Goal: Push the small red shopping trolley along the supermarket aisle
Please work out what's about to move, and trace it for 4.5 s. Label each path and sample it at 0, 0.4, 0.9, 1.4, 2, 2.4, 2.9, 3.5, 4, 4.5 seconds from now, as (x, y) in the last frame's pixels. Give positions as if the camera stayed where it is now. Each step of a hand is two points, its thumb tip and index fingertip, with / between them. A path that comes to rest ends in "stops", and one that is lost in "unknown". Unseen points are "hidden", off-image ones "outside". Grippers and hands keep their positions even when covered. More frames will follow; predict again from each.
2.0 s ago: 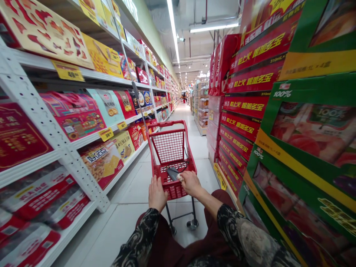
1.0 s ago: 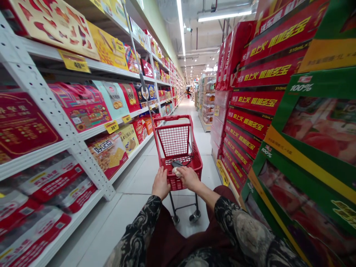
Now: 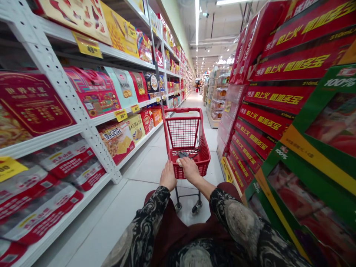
crumpled white wipe: (179, 162) (177, 159) (169, 161) (175, 171) (182, 172) (190, 166) (194, 169) (196, 167) (193, 165) (183, 172)
left hand: (172, 177)/(172, 161) (172, 177)/(172, 161) (170, 183)/(167, 167) (173, 186)/(171, 170) (178, 186)/(181, 170) (181, 185)/(183, 168) (188, 184)/(191, 169) (189, 180)/(192, 166) (186, 180)/(190, 165) (178, 180)/(179, 165)
right hand: (183, 164)/(179, 160) (180, 161)/(176, 158) (176, 168)/(171, 163) (179, 177)/(175, 173) (184, 176)/(181, 172) (193, 172)/(189, 166) (198, 173)/(195, 167) (200, 172)/(197, 166) (197, 170)/(194, 165) (186, 176)/(184, 173)

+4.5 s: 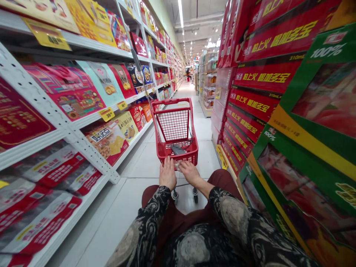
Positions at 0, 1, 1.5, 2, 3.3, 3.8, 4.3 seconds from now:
small red shopping trolley: (176, 139) (175, 141) (176, 143) (178, 140) (182, 140) stops
crumpled white wipe: (177, 165) (167, 165) (187, 151) (196, 148) (189, 155) (198, 154) (186, 160)
left hand: (172, 174)/(172, 159) (164, 172)/(162, 158) (165, 169)/(165, 156) (178, 170)/(177, 156) (186, 170)/(185, 159) (186, 168)/(188, 155) (179, 166)/(182, 155)
right hand: (180, 169)/(178, 167) (172, 170)/(167, 168) (192, 155)/(187, 149) (201, 151)/(196, 146) (197, 160)/(190, 152) (205, 158)/(198, 151) (189, 164)/(185, 159)

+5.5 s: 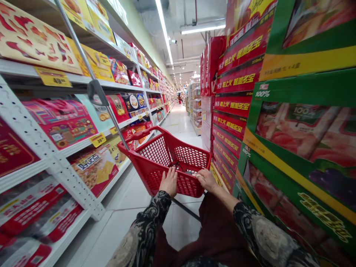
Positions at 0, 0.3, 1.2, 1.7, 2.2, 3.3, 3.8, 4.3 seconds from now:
small red shopping trolley: (169, 162) (167, 164) (161, 167) (158, 169) stops
crumpled white wipe: (196, 174) (194, 173) (189, 170) (185, 169) (177, 170) hidden (190, 175) (180, 176)
left hand: (175, 185)/(177, 171) (177, 182)/(178, 174) (171, 185)/(171, 170) (169, 186)/(170, 171) (171, 187)/(170, 171) (183, 182)/(185, 168) (186, 174)/(188, 172) (176, 174)/(178, 169)
right hand: (198, 175)/(198, 179) (198, 174)/(199, 179) (193, 174)/(190, 169) (190, 173)/(187, 168) (182, 174)/(177, 167) (187, 178)/(184, 169) (195, 182)/(190, 168) (186, 186)/(180, 172)

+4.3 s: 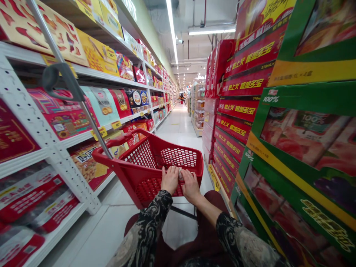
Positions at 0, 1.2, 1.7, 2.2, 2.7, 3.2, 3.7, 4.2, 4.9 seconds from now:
crumpled white wipe: (181, 175) (157, 172) (153, 173) (138, 169) (158, 172) (166, 172) (178, 174) (190, 176) (195, 172)
left hand: (176, 173)/(179, 168) (150, 172)/(156, 166) (146, 173)/(152, 166) (135, 172)/(139, 164) (152, 173)/(157, 166) (162, 174)/(165, 167) (171, 183)/(173, 167) (169, 184)/(168, 170) (168, 185)/(168, 170)
right hand: (186, 185)/(181, 171) (196, 174)/(192, 166) (177, 179)/(171, 170) (181, 180)/(175, 171) (182, 181)/(178, 170) (183, 182)/(178, 170) (173, 178)/(171, 167) (193, 174)/(189, 171) (199, 176)/(196, 167)

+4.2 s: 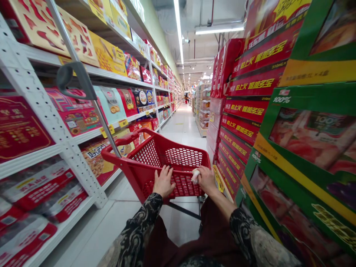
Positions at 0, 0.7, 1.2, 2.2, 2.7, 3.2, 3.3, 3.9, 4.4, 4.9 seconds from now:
crumpled white wipe: (195, 176) (200, 171) (197, 170) (191, 164) (199, 166) (186, 164) (194, 165) (188, 165) (200, 167) (187, 163)
left hand: (174, 182)/(173, 169) (173, 183)/(173, 168) (165, 178)/(164, 164) (159, 176)/(159, 163) (160, 177)/(160, 163) (165, 178)/(164, 165) (166, 179)/(165, 166) (163, 174)/(163, 161) (157, 171)/(157, 162) (162, 177)/(162, 162)
right hand: (198, 173)/(194, 171) (204, 176)/(201, 167) (203, 174)/(199, 167) (195, 172)/(190, 164) (203, 172)/(200, 164) (191, 172)/(188, 163) (198, 172)/(195, 163) (193, 172)/(190, 164) (204, 169)/(200, 165) (191, 167)/(188, 161)

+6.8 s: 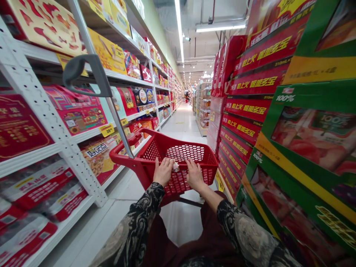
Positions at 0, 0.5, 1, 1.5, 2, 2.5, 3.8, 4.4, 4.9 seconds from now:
crumpled white wipe: (175, 165) (171, 163) (146, 159) (146, 159) (160, 164) (166, 162) (163, 160) (185, 166) (184, 165)
left hand: (169, 166)/(174, 159) (172, 170)/(175, 161) (147, 159)/(145, 152) (145, 160)/(148, 154) (154, 165)/(159, 156) (163, 170)/(168, 160) (155, 174)/(157, 161) (157, 176)/(160, 161) (158, 176)/(159, 161)
right hand: (190, 174)/(186, 160) (186, 177)/(182, 164) (189, 178)/(186, 165) (193, 177)/(189, 164) (194, 177)/(190, 165) (193, 176)/(189, 164) (164, 172)/(162, 164) (186, 167)/(184, 161) (186, 167)/(184, 161)

